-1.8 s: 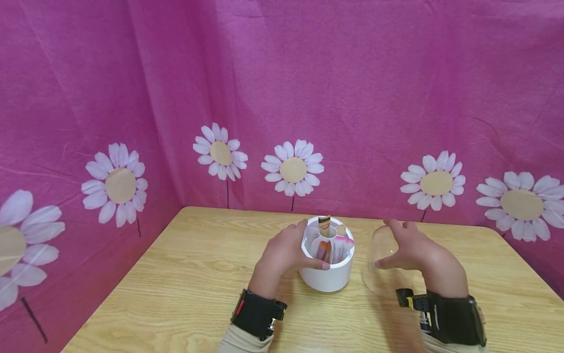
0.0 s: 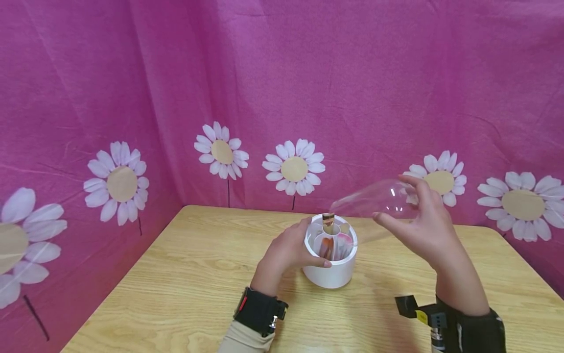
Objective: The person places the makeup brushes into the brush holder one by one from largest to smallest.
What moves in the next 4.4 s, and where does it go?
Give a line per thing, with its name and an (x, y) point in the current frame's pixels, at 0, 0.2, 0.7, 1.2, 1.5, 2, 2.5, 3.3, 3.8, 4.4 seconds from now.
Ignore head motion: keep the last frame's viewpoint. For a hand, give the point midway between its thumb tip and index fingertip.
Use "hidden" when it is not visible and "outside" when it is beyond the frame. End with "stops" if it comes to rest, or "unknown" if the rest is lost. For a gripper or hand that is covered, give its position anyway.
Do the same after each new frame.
clear plastic dome lid: (374, 208) (373, 207) (363, 210) (354, 215) (345, 217) (337, 221) (332, 221) (332, 221) (333, 209) hidden
white round makeup brush holder: (330, 258) (330, 258) (329, 257) (330, 258) (330, 258) (329, 258) (330, 259) (330, 258) (333, 246) hidden
right hand: (386, 193) (386, 195) (374, 200) (362, 202) (352, 203) (342, 202) (346, 205) (346, 207) (351, 208) unknown

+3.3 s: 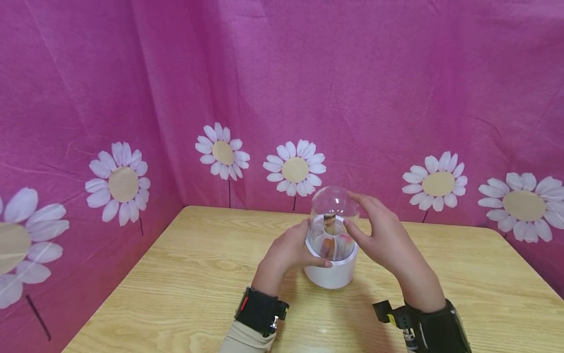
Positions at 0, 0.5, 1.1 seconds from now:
clear plastic dome lid: (333, 222) (334, 209) hidden
white round makeup brush holder: (331, 259) (334, 247) hidden

